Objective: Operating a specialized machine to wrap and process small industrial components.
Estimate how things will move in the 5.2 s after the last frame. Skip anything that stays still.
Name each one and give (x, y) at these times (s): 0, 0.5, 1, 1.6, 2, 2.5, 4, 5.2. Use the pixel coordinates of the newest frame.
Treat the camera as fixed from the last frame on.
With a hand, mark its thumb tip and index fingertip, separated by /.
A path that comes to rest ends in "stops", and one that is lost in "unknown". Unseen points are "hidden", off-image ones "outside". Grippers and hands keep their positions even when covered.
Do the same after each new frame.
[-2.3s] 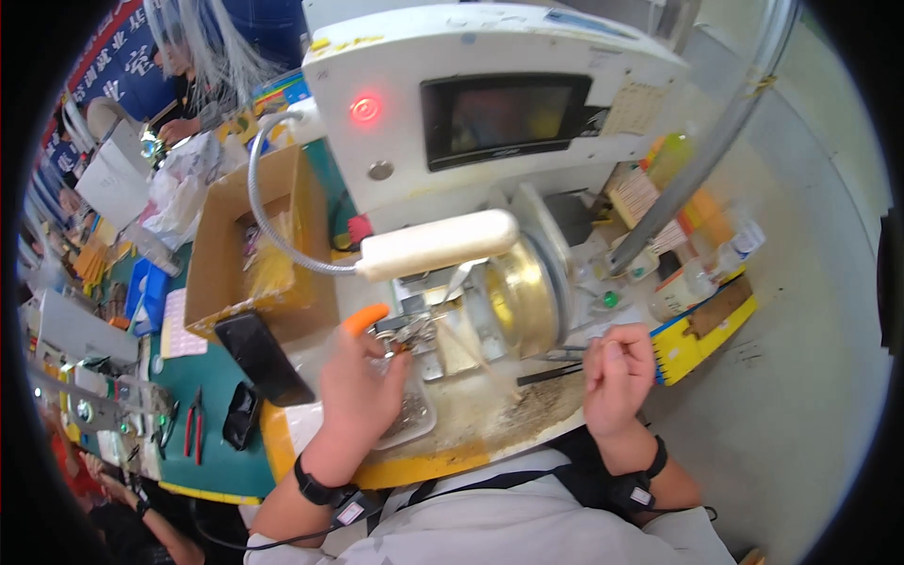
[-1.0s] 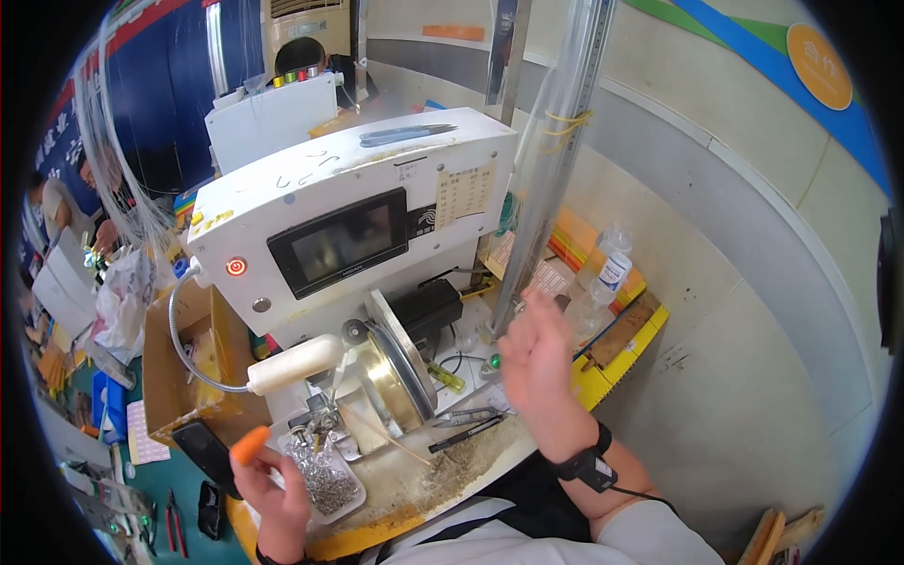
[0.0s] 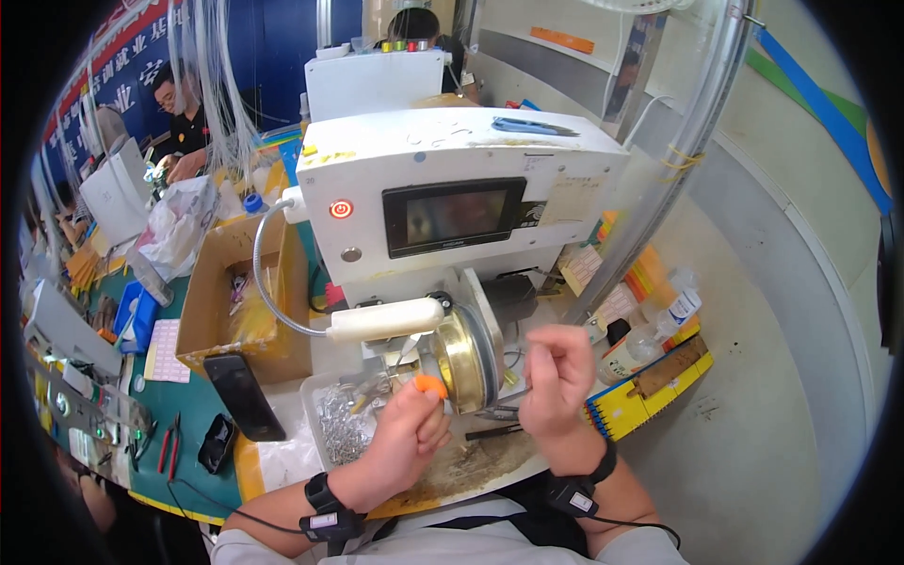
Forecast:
left hand: (431, 392)/(441, 391) (332, 391)/(330, 390) (352, 403)/(347, 405) (342, 403)/(337, 403) (336, 400)/(333, 398) (386, 397)/(383, 365) (391, 361)/(397, 347) (399, 415)/(405, 411)
right hand: (516, 337)/(508, 330) (524, 340)/(536, 347) (560, 325)/(567, 336) (612, 311)/(617, 323) (607, 315)/(611, 320) (457, 472)/(451, 470) (402, 372)/(398, 369) (423, 454)/(425, 463)

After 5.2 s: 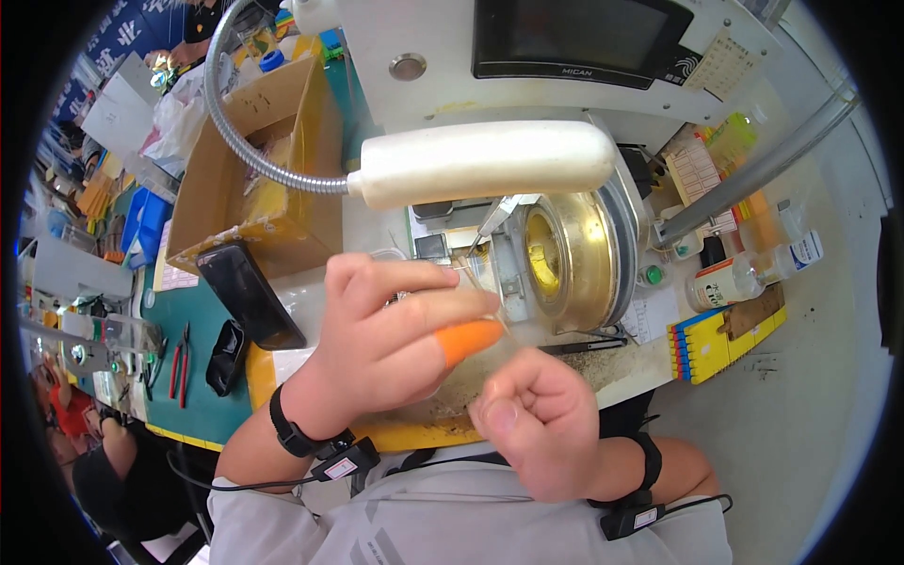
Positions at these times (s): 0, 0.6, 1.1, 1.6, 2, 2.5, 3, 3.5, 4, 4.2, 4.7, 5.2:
long wooden cotton swab: (490, 307) (504, 335) (547, 354) (539, 344) (556, 342) (548, 353) (507, 353) stops
left hand: (460, 327)/(472, 324) (450, 352)/(460, 341) (447, 357)/(461, 348) (454, 368)/(472, 362) (448, 366)/(465, 356) (452, 364)/(466, 353) (453, 368)/(465, 363) (457, 373)/(472, 365) (459, 369)/(468, 360) (455, 366)/(471, 358) (450, 359)/(467, 344) (460, 362)/(469, 343)
right hand: (493, 393)/(493, 406) (496, 354)/(506, 317) (599, 417)/(604, 394) (567, 386)/(571, 377) (625, 429)/(626, 409) (580, 411)/(594, 408) (546, 396)/(568, 373) (531, 274)/(513, 262) (530, 273)/(513, 263) unknown

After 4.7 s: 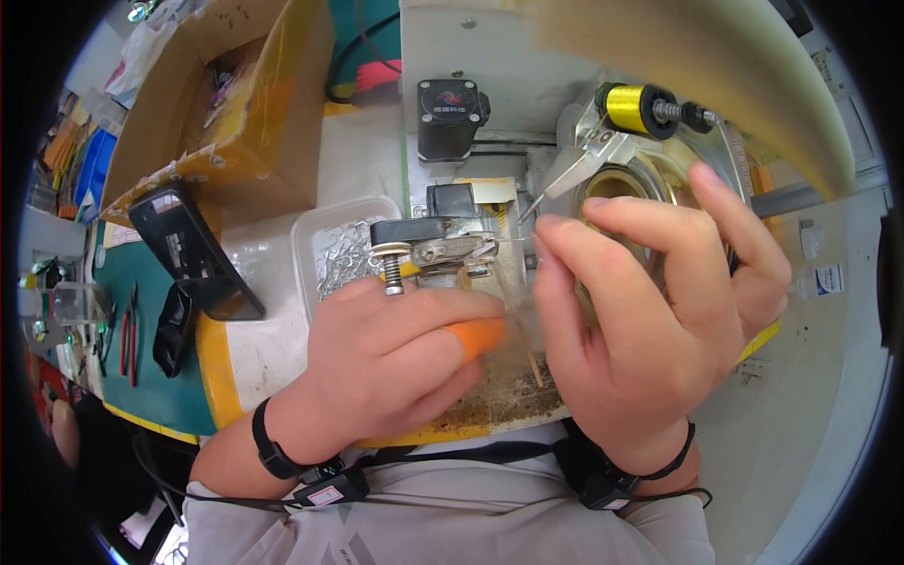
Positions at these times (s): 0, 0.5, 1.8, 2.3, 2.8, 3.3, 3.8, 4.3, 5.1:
long wooden cotton swab: (520, 332) (520, 332) (524, 317) (562, 336) (607, 349) (596, 365) (586, 367) (528, 319) (528, 319)
left hand: (451, 347)/(478, 334) (463, 352)/(481, 332) (452, 333)/(471, 323) (444, 333)/(468, 324) (447, 336)/(471, 328) (451, 338)/(475, 328) (451, 338)/(474, 327) (450, 337)/(468, 331) (445, 336)/(457, 336)
right hand: (576, 255)/(568, 239) (573, 255)/(566, 239) (524, 366)/(530, 348) (554, 386)/(565, 372) (640, 461)/(642, 432) (623, 468)/(622, 441) (612, 444)/(617, 438) (545, 374)/(563, 325) (639, 321)/(681, 272)

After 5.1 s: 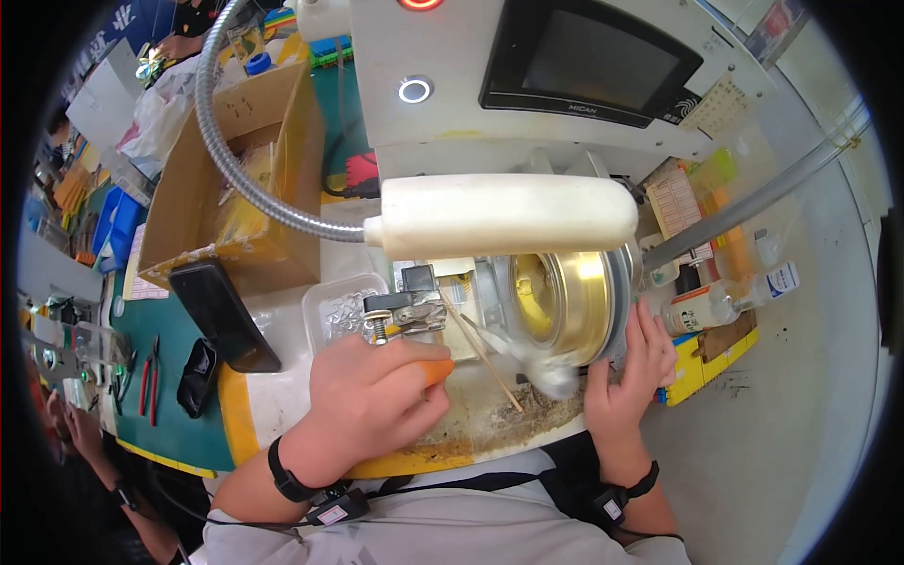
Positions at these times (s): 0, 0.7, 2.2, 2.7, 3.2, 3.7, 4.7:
left hand: (428, 378)/(436, 376) (359, 369)/(365, 325) (402, 390)/(412, 387) (403, 385)/(418, 382) (401, 383)/(414, 382) (385, 325)/(401, 288) (452, 298)/(438, 314)
right hand: (604, 356)/(635, 308) (595, 353)/(620, 308) (566, 367)/(577, 354) (561, 367)/(572, 357) (564, 367)/(569, 354) (560, 378)/(570, 363) (579, 420)/(574, 407)

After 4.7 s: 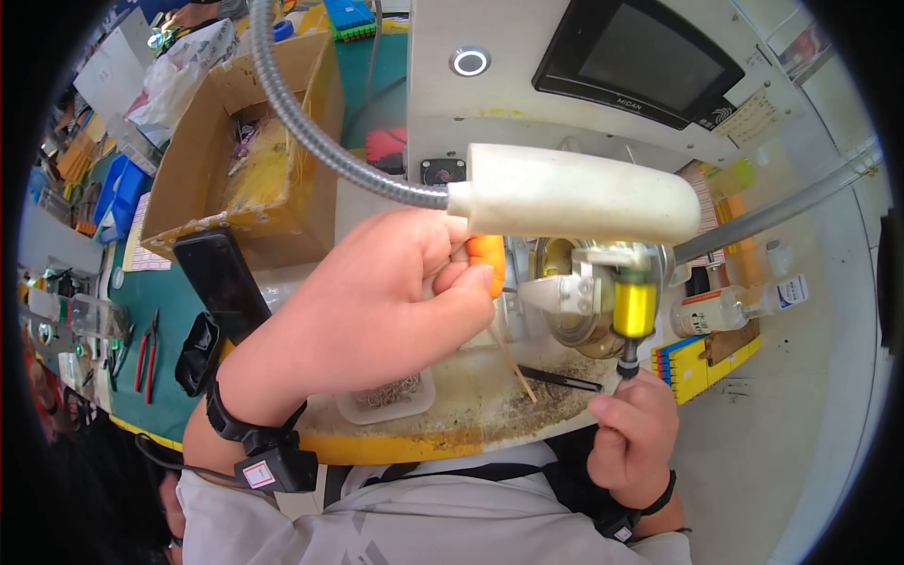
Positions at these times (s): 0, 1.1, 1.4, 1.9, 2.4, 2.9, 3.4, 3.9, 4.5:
small metal thread snips: hidden (510, 319) (508, 316) (530, 411) (600, 351) (597, 354) (597, 354) hidden hidden
left hand: (486, 281)/(469, 297) (487, 291)/(509, 285) (494, 288)/(498, 285) (446, 217)/(467, 201) (245, 152)/(249, 102) (318, 209)/(311, 115) (451, 315)/(461, 260) (471, 303)/(476, 251) (509, 334)/(498, 323)
right hand: (594, 412)/(593, 398) (500, 322)/(524, 321) (500, 322)/(522, 325) (500, 401)/(533, 389) (585, 343)/(603, 335) (520, 453)/(516, 432) (489, 280)/(484, 286) (528, 263)/(519, 261) (535, 295)/(521, 300)

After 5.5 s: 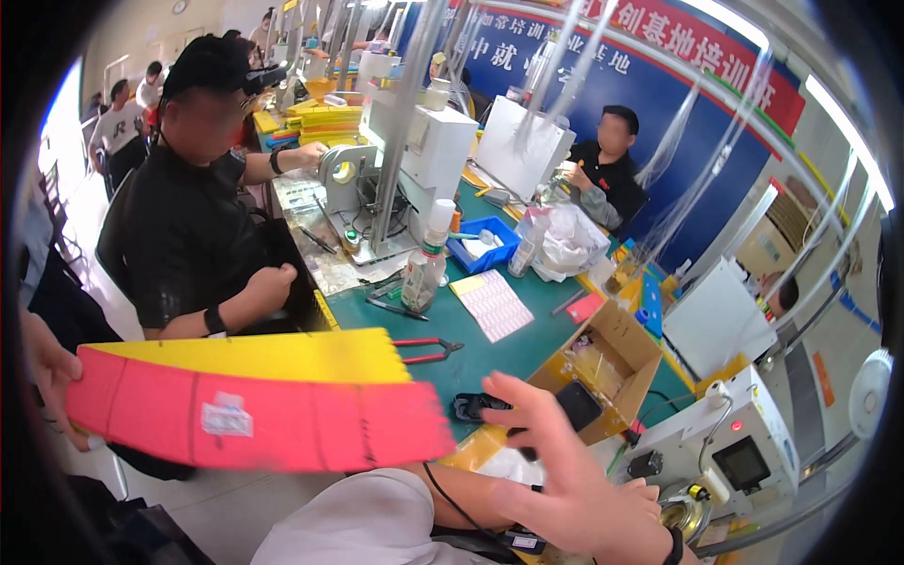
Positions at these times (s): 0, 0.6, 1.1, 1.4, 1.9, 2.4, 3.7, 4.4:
red and yellow foam boards: (261, 403) (376, 421) (616, 481) (616, 527) (600, 538) (583, 534) outside outside
right hand: (470, 481)/(489, 394) (600, 433)/(601, 374) (714, 543)/(737, 503) outside/(703, 558) outside/(699, 560) outside outside outside

